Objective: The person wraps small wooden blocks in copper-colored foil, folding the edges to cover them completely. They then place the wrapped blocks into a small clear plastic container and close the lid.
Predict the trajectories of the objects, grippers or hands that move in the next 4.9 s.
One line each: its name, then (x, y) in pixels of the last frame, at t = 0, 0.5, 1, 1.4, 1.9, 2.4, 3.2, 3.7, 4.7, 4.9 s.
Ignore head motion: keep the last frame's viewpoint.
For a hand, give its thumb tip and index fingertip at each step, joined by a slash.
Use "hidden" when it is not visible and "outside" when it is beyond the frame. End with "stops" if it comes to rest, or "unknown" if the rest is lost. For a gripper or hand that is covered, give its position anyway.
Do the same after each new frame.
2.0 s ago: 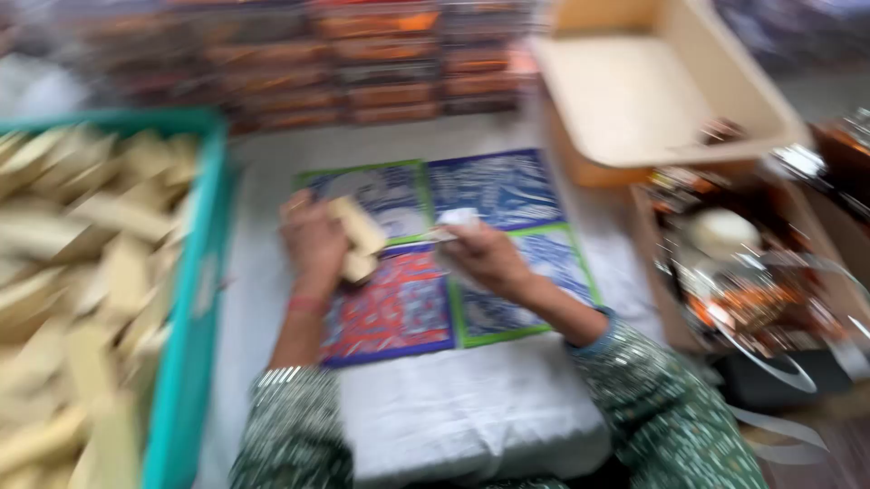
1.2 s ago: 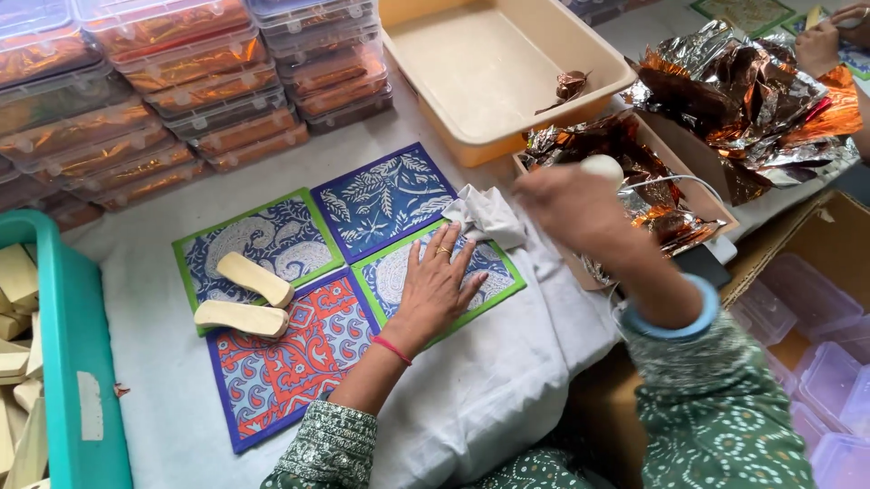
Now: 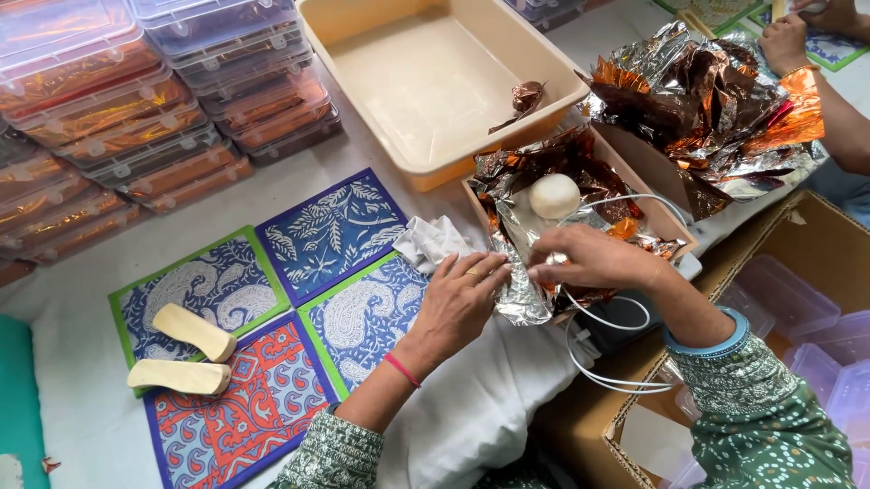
pale wooden block: (193, 331) (193, 331) (193, 331) (193, 331) (193, 331) (193, 331) (193, 331) (193, 331) (193, 296) (205, 290)
copper and silver foil sheet: (523, 278) (526, 265) (557, 245) (544, 248) (536, 255) (532, 258) (438, 236) (336, 288) (128, 428) (191, 401)
left hand: (491, 298)/(509, 270) (489, 300)/(500, 269) (523, 229)/(540, 170) (506, 253)/(510, 250) (487, 262)/(493, 255) (486, 266)/(489, 255) (353, 272)/(369, 235) (265, 297)/(266, 276) outside (94, 388)/(84, 354)
right hand: (534, 277)/(539, 269) (559, 239)/(552, 233) (568, 210)/(568, 205) (552, 227)/(542, 185) (533, 234)/(537, 193) (554, 221)/(556, 214) (427, 283)/(424, 272) (397, 385)/(387, 357) (223, 303)/(222, 289) (244, 280)/(247, 267)

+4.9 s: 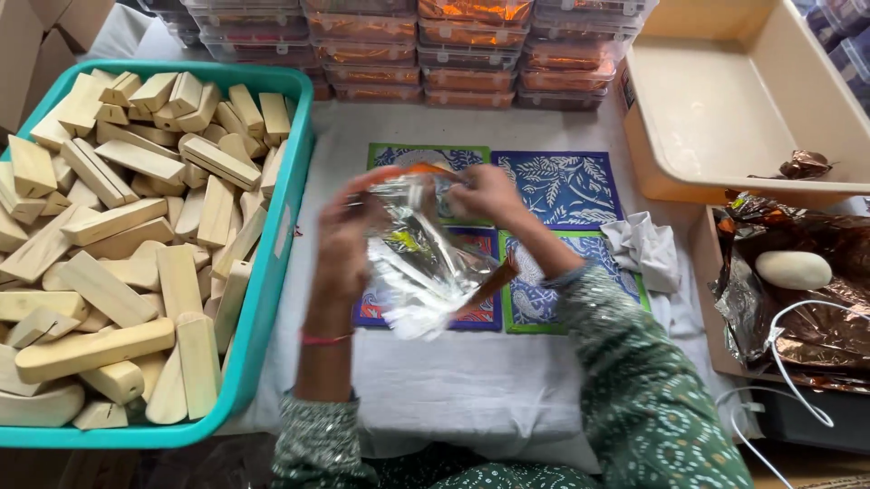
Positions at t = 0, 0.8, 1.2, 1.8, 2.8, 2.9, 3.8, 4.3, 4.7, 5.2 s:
pale wooden block: (432, 181) (544, 182) (517, 212) (518, 236) (522, 219) (521, 220) (523, 221) (516, 227) (508, 231) hidden
copper and silver foil sheet: (424, 251) (529, 259) (537, 279) (520, 280) (526, 262) (527, 263) (524, 262) (514, 266) (514, 264) (522, 261)
left hand: (379, 200)/(388, 172) (480, 204)/(480, 192) (488, 238)/(473, 166) (475, 221)/(464, 170) (509, 235)/(510, 203) (507, 237)/(505, 205) (499, 227)/(504, 210) (494, 229)/(511, 184) (472, 226)/(480, 210) (494, 237)/(505, 225)
right hand: (454, 192)/(457, 183) (570, 202)/(564, 171) (535, 224)/(528, 203) (538, 214)/(538, 193) (552, 197)/(551, 184) (544, 194)/(540, 176) (534, 194)/(535, 185) (531, 231)/(528, 224) (532, 235)/(533, 229) (552, 213)/(553, 208)

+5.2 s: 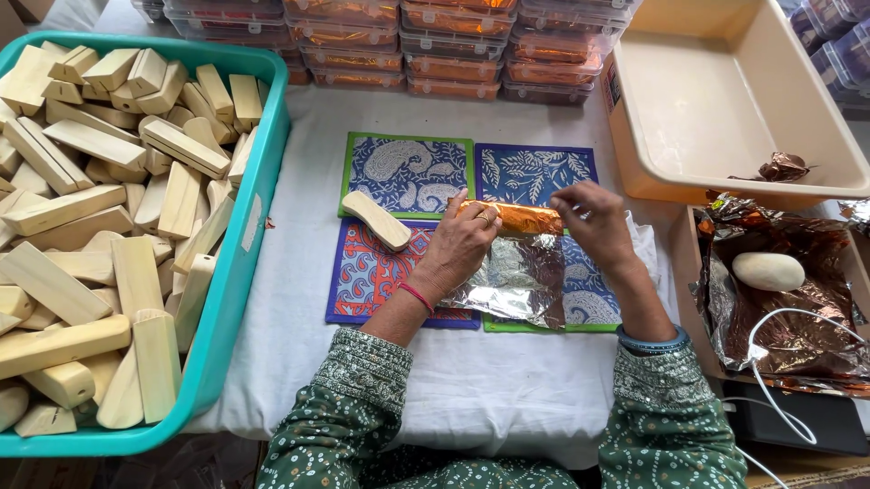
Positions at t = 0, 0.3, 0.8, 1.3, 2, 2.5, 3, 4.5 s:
left hand: (486, 233)/(498, 221) (483, 233)/(497, 219) (499, 230)/(494, 204) (492, 218)/(496, 189) (476, 214)/(493, 180) (483, 207)/(495, 190) (485, 220)/(494, 181) (479, 216)/(489, 213)
right hand: (546, 209)/(547, 204) (531, 233)/(529, 205) (531, 235)/(530, 204) (534, 225)/(541, 198) (528, 220)/(533, 191) (530, 222)/(534, 198) (534, 225)/(536, 201) (528, 232)/(536, 219)

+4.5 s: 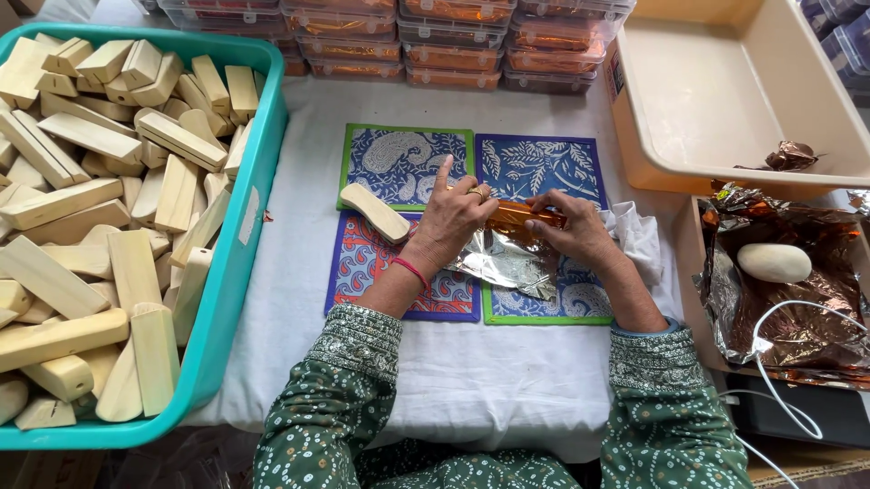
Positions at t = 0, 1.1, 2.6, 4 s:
copper and silver foil sheet: (508, 240) (484, 218) (494, 199) (512, 214)
left hand: (478, 207)/(487, 204) (518, 303)/(509, 261) (499, 241)/(500, 220) (483, 215)/(490, 202)
right hand: (526, 224)/(535, 210) (511, 227)/(519, 202) (519, 202)/(519, 178) (533, 215)/(532, 192)

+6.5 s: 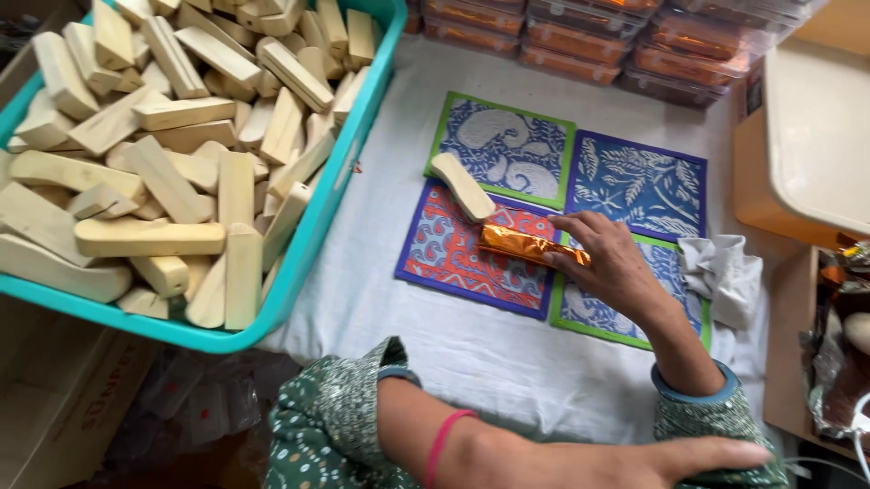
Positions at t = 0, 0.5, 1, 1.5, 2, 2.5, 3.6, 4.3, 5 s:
pale wooden block: (462, 186) (475, 193) (589, 196) (564, 184) stops
copper and silver foil sheet: (530, 246) (573, 255) (573, 255) (573, 255) (573, 255) (573, 255) (573, 255) (573, 255) (536, 232)
copper and silver foil sheet: hidden hidden hidden (813, 390) (844, 383) (843, 373) (833, 337) (668, 54) (457, 70)
left hand: outside (450, 192)/(469, 180) (576, 192)/(610, 180) (792, 386)/(847, 360) (753, 324)/(830, 307) (772, 344)/(842, 319) (794, 312)/(801, 315) (585, 177)/(620, 163) (489, 135)/(499, 116)
right hand: (543, 264)/(548, 224) (679, 318)/(694, 282) (828, 400)/outside (822, 372)/(849, 386) outside outside outside (856, 325)/outside (548, 262)/(549, 225)

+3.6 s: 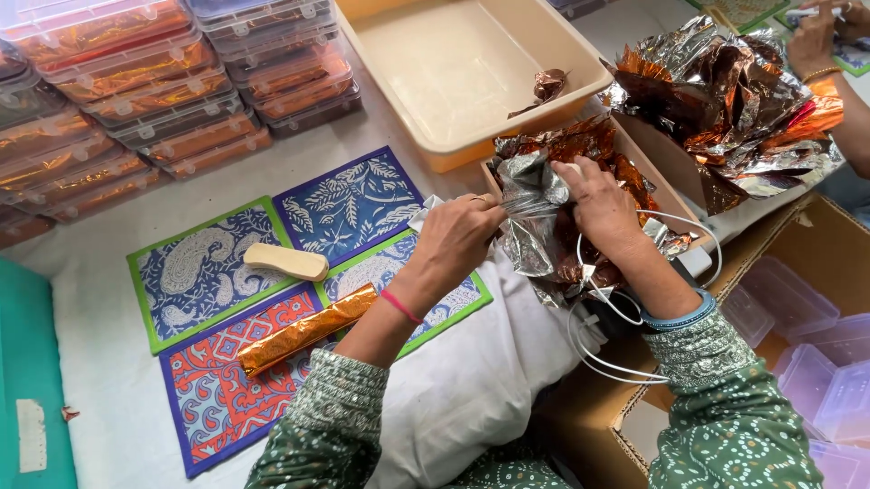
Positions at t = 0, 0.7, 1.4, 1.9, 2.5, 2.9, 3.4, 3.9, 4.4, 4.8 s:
pale wooden block: (285, 262) (285, 262) (285, 262) (285, 262) (285, 262) (299, 239) (311, 156) (349, 211) (385, 232) (377, 194)
copper and silver foil sheet: (307, 330) (307, 330) (274, 324) (240, 343) (225, 358) (195, 374) stops
copper and silver foil sheet: (533, 215) (226, 129) (35, 278) outside outside (189, 257) (275, 240) (306, 238) (303, 233) (327, 240)
left hand: (489, 226)/(493, 225) (267, 254)/(279, 226) (132, 301)/(130, 275) (99, 326)/(90, 295) (144, 315)/(148, 285) (254, 308)/(260, 297) (326, 289)/(325, 291) (323, 313)/(320, 310) (281, 280)/(269, 283) (400, 292)/(379, 259)
right hand: (582, 203)/(555, 164) (510, 216)/(495, 173) (320, 327)/(295, 299) (293, 339)/(267, 324) (239, 358)/(214, 336) (291, 249)/(281, 221) (319, 188)/(317, 141) (360, 232)/(355, 203) (397, 258)/(404, 229) (394, 221)/(392, 190)

